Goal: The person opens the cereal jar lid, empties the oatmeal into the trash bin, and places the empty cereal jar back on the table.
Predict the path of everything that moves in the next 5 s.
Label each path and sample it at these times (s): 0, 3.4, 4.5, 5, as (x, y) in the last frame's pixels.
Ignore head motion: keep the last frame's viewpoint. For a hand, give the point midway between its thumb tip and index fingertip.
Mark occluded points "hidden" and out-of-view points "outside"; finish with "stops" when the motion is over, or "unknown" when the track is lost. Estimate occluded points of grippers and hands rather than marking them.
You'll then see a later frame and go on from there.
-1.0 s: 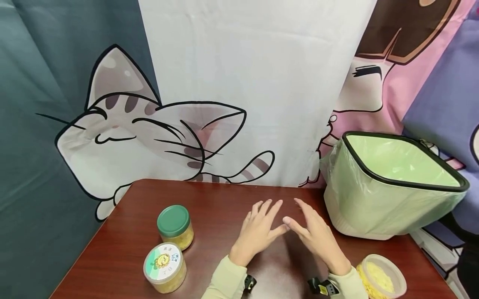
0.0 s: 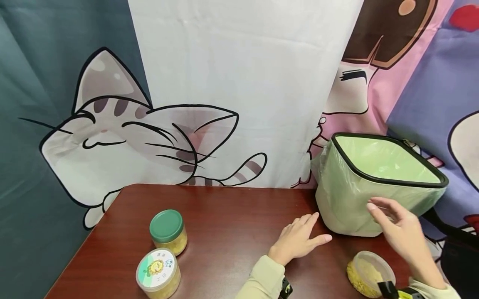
green-lined trash bin with black rim: (378, 184) (337, 190) (301, 191) (279, 190)
left hand: (325, 226) (300, 226) (260, 221) (242, 219)
right hand: (372, 204) (373, 204) (333, 209) (315, 207)

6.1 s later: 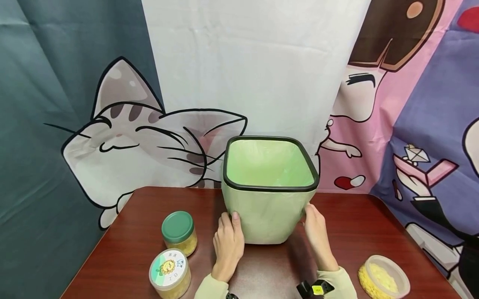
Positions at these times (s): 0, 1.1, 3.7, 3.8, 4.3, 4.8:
clear jar of yellow cereal: (380, 282) (380, 282) (378, 282) (377, 281) (356, 268) (327, 259)
translucent plastic jar lid: (387, 276) (387, 276) hidden hidden (362, 262) (334, 254)
left hand: (233, 219) (232, 218) (307, 267) (306, 267) (304, 264) (306, 257)
right hand: (304, 209) (302, 206) (370, 261) (369, 262) (351, 250) (322, 248)

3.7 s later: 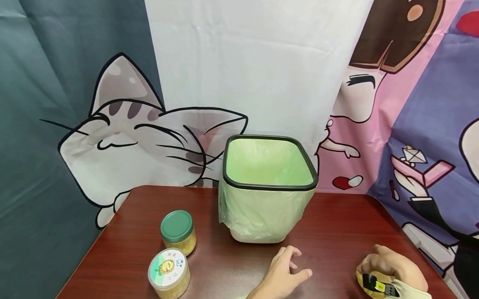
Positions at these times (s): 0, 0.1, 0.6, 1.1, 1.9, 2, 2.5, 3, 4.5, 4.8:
clear jar of yellow cereal: (376, 281) (375, 280) (355, 268) (327, 259) (299, 254) (295, 254) (284, 250) (273, 249) (271, 259) (271, 255)
translucent plastic jar lid: hidden hidden (361, 261) (335, 254) (309, 251) (307, 250) (295, 247) (283, 247) (284, 256) (284, 254)
left hand: (307, 267) (306, 266) (305, 263) (306, 257) (300, 252) (298, 251) (291, 253) (279, 252) (279, 258) (280, 253)
right hand: (369, 261) (367, 261) (350, 250) (322, 248) (297, 247) (294, 245) (284, 242) (272, 242) (271, 261) (272, 257)

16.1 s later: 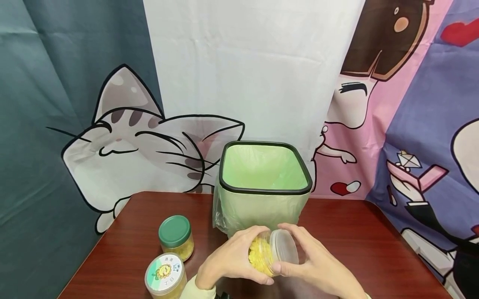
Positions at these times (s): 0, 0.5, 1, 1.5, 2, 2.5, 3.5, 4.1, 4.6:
clear jar of yellow cereal: (263, 253) (264, 253) (264, 253) (264, 253) (264, 253) (262, 250) (252, 247) (250, 244) (249, 242)
translucent plastic jar lid: (284, 251) (292, 250) (300, 249) (307, 247) (309, 251) (308, 261) (314, 276) (314, 278) (317, 280)
left hand: (272, 258) (270, 257) (269, 257) (268, 258) (267, 257) (266, 255) (256, 252) (254, 247) (253, 246)
right hand: (278, 249) (284, 245) (292, 244) (296, 243) (299, 248) (299, 261) (306, 276) (306, 278) (308, 281)

